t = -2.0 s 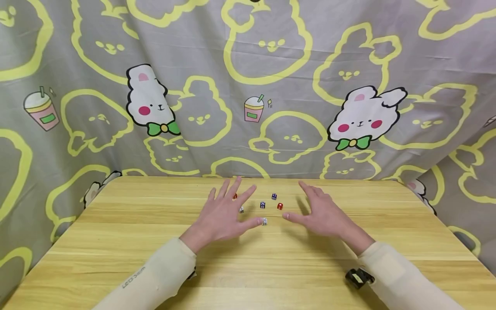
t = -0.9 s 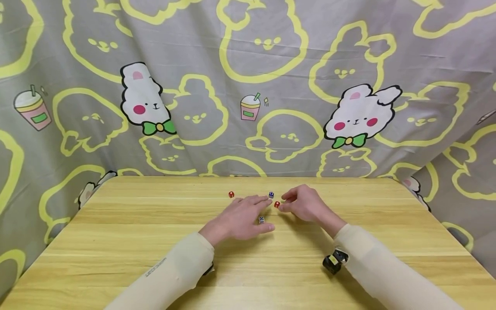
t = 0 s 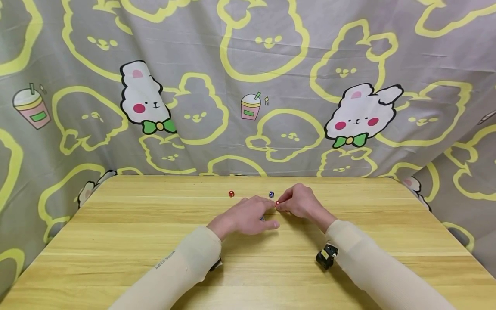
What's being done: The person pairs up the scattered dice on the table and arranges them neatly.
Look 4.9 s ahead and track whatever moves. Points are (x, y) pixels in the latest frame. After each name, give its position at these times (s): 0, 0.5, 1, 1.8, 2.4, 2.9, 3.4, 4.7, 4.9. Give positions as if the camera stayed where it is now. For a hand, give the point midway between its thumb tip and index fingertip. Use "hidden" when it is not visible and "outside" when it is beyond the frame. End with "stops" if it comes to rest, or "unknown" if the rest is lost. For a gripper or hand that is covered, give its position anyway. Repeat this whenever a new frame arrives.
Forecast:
red die: (277, 204) (278, 211) (275, 220) (267, 237) (262, 246) (261, 251) stops
left hand: (278, 215) (278, 223) (275, 228) (264, 241) (261, 253) (259, 257) stops
right hand: (278, 208) (278, 214) (277, 224) (268, 243) (263, 253) (262, 258) stops

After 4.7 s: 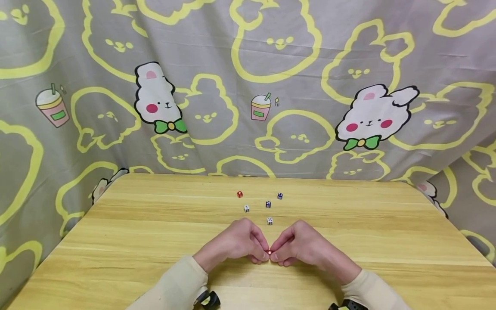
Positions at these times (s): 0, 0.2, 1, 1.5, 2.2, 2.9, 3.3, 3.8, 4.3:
right hand: (271, 258) (272, 258) (271, 259) (273, 256) (268, 201) (248, 185) (246, 184) (243, 193) (240, 197)

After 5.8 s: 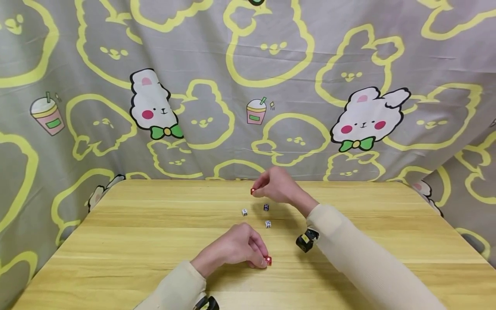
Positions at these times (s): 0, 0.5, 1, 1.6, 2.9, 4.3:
red die: (253, 191) (264, 197) (274, 216) (277, 248) (274, 261) (274, 262)
right hand: (253, 194) (265, 200) (274, 219) (279, 254) (273, 268) (275, 268)

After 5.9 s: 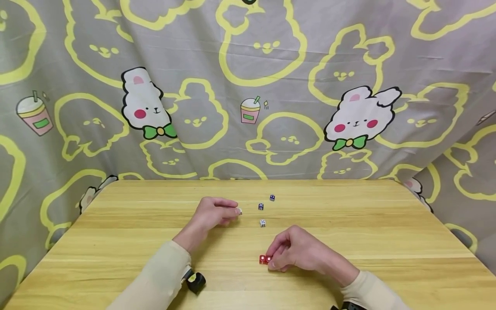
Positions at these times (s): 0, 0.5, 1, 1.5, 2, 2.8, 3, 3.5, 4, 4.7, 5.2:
white die: (239, 210) (240, 211) (239, 211) (239, 211) (239, 212) (241, 214) (244, 215) (251, 223) (259, 233) (262, 240) (261, 240)
left hand: (239, 210) (242, 211) (241, 213) (241, 214) (241, 214) (243, 217) (245, 218) (254, 227) (261, 238) (263, 244) (263, 244)

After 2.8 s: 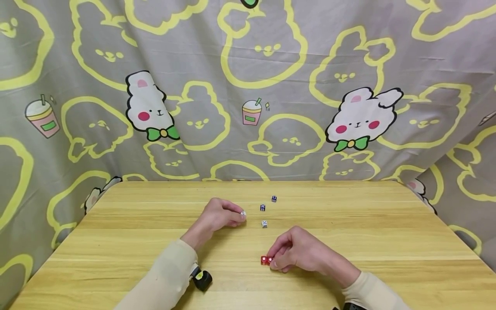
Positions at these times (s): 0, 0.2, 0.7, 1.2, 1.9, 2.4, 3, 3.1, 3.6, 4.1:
white die: (243, 214) (245, 216) (252, 224) (260, 234) (263, 240) stops
left hand: (245, 218) (247, 219) (255, 228) (262, 238) (265, 244) stops

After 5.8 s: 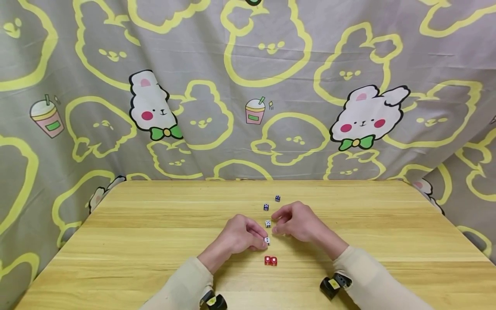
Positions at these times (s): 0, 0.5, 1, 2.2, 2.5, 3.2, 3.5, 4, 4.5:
white die: (268, 224) (268, 224) (268, 224) (276, 234) (276, 237) (273, 241) stops
right hand: (273, 228) (271, 227) (270, 228) (277, 238) (276, 242) (273, 248) stops

